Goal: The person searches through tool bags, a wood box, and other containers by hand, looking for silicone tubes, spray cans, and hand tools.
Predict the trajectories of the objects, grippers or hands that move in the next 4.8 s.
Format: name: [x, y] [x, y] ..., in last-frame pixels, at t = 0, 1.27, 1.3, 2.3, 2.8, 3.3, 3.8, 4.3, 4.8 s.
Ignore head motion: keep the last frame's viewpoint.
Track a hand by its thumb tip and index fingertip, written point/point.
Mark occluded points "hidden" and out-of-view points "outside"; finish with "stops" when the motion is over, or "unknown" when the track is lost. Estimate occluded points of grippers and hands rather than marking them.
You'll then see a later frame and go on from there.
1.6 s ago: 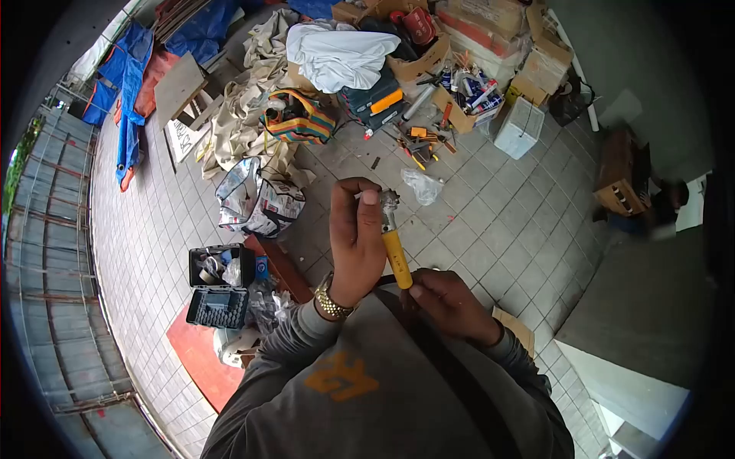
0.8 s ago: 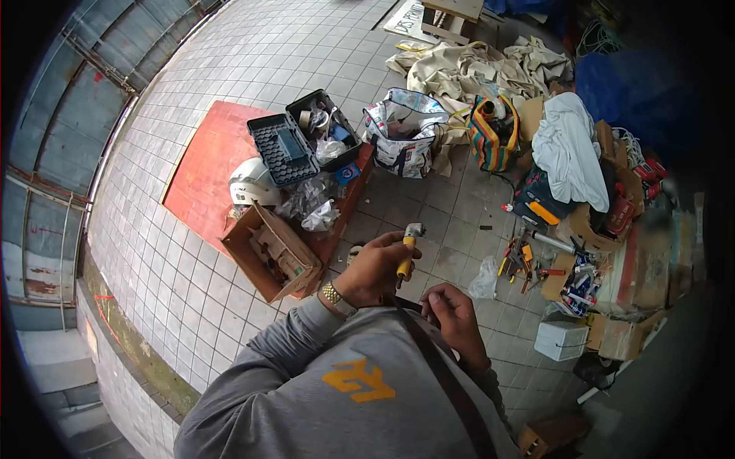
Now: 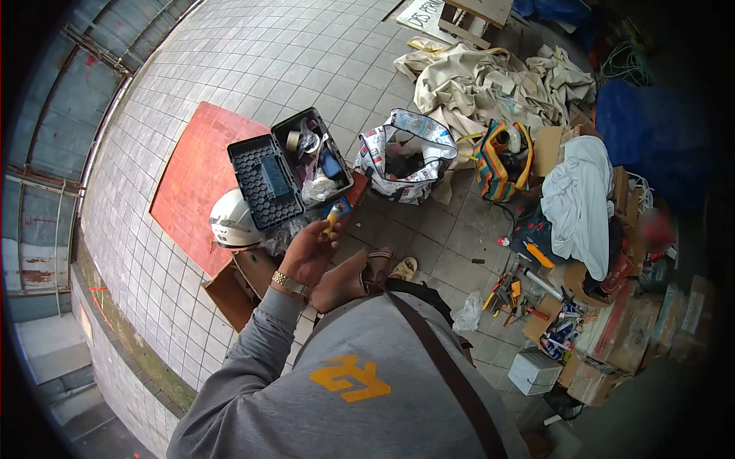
yellow-handled metal tool: [333, 220] [299, 177] [299, 178] [303, 183] stops
London-print zippered bag: [404, 157] [404, 157] [404, 157] [404, 157] [404, 162] [403, 160] [399, 173] [396, 174] [400, 166]
left hand: [325, 220]/[335, 222] [295, 168]/[298, 172] [294, 169]/[297, 173] [376, 148]/[377, 145] [376, 174]/[370, 171] [366, 224]/[367, 217] [365, 216]/[364, 213] stops
right hand: [446, 339]/[443, 336] [464, 271]/[458, 278] [463, 271]/[457, 278] [423, 263]/[425, 267] [408, 170]/[409, 170] [410, 178]/[410, 178] [380, 164]/[380, 163] [404, 185]/[407, 186] [397, 149]/[400, 145]

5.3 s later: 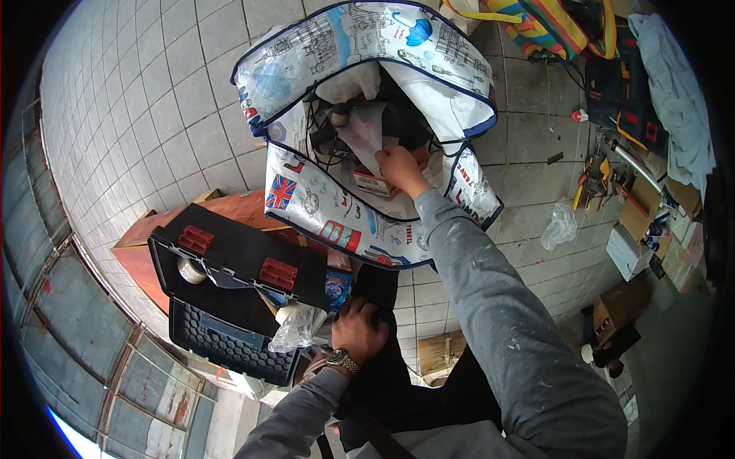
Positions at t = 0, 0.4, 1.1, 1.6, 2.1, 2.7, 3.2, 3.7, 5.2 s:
clear plastic bag with red item: [365, 132] [397, 74] [386, 95] [392, 110] [398, 127] [398, 127] [398, 127] [398, 127] [376, 110]
small orange cardboard box: [377, 181] [377, 181] [377, 181] [377, 181] [386, 179] [392, 178] [397, 179] [403, 172] [403, 172]
white plastic bag: [350, 84] [350, 84] [350, 84] [350, 84] [350, 84] [350, 84] [350, 84] [333, 103] [341, 155]
right hand: [383, 153]/[380, 160] [434, 41]/[420, 40] [382, 114]/[394, 102] [376, 108]/[400, 92] [389, 187]/[395, 163] [376, 196]/[377, 185] [393, 195]/[396, 190] [340, 100]/[342, 84] [408, 94]/[413, 91]

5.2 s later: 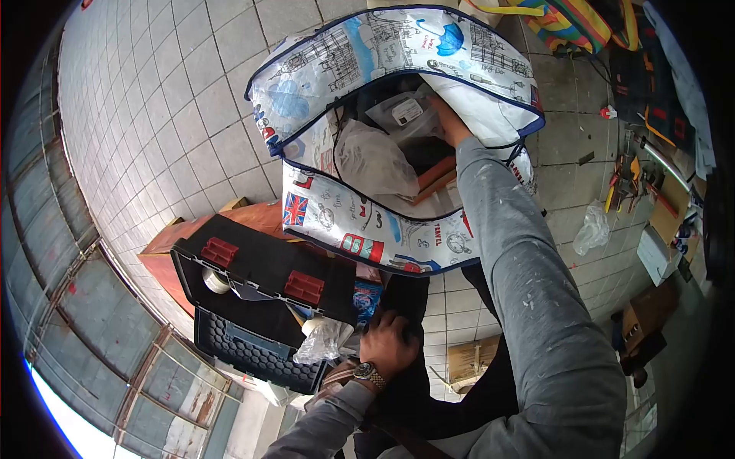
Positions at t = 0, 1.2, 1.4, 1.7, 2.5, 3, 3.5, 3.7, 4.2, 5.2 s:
London-print zippered bag: [390, 140] [399, 153] [399, 153] [397, 157] [414, 144] [414, 144] [415, 148] [422, 139] [421, 147] [422, 148]
clear plastic bag with red item: [402, 115] [381, 161] [377, 169] [447, 194] [513, 149] [534, 160] stops
white plastic bag: [373, 161] [373, 161] [373, 161] [373, 161] [373, 161] [334, 157] [362, 154] stops
right hand: [434, 96]/[439, 93] [349, 198]/[372, 157] [370, 192]/[397, 165] [471, 215]/[451, 193] [531, 171]/[511, 141] [338, 166]/[344, 125] [423, 127]/[424, 111] [444, 130]/[452, 116] [445, 93]/[448, 84] [443, 132]/[441, 112]

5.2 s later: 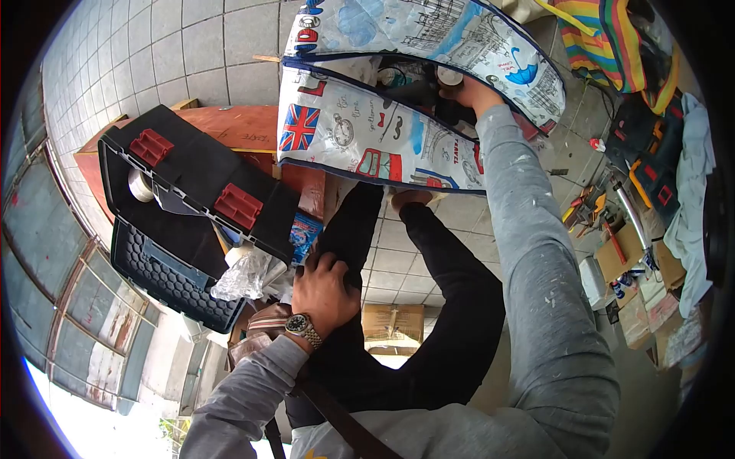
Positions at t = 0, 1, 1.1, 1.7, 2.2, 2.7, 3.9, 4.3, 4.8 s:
white and red silicone tube: [450, 78] [468, 123] [466, 124] [442, 98] [415, 89] [433, 98] [439, 97] [433, 95] [429, 90]
right hand: [440, 85]/[446, 66] [479, 107]/[456, 117] [482, 110]/[457, 119] [442, 79]/[432, 95] [433, 77]/[405, 77] [455, 87]/[421, 86] [463, 85]/[427, 83] [458, 82]/[422, 81] [451, 77]/[413, 75]

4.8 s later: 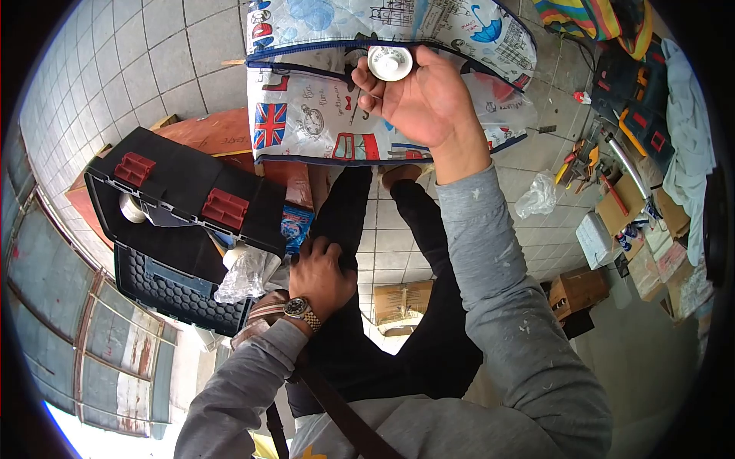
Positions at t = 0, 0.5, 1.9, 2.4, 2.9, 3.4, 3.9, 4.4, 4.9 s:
white and red silicone tube: hidden hidden [444, 78] [513, 163] [475, 167] [465, 131] [457, 137] [455, 140] [450, 135]
right hand: [411, 46]/[369, 50] [380, 23]/[368, 28] [439, 70]/[442, 69] [510, 184]/[548, 184] [478, 115]/[457, 105] [464, 100]/[452, 97] [469, 99]/[460, 95] [473, 104]/[466, 101] [466, 103]/[460, 94]

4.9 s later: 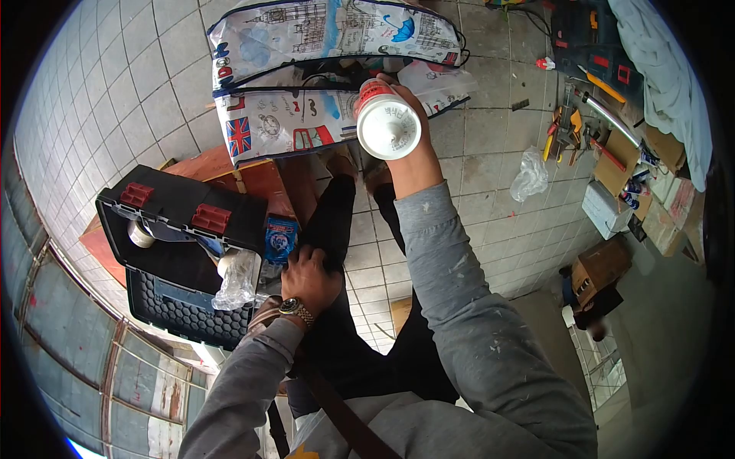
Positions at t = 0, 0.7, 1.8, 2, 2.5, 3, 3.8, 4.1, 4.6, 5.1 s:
white and red silicone tube: [384, 115] [374, 129] [361, 131] [362, 132] [362, 133] [361, 132] [364, 133] [366, 132] [367, 133] [372, 136]
right hand: [389, 83]/[382, 77] [376, 84]/[372, 83] [378, 85]/[368, 79] [376, 86]/[366, 79] [373, 86]/[367, 81] [376, 86]/[366, 82] [375, 85]/[368, 80] stops

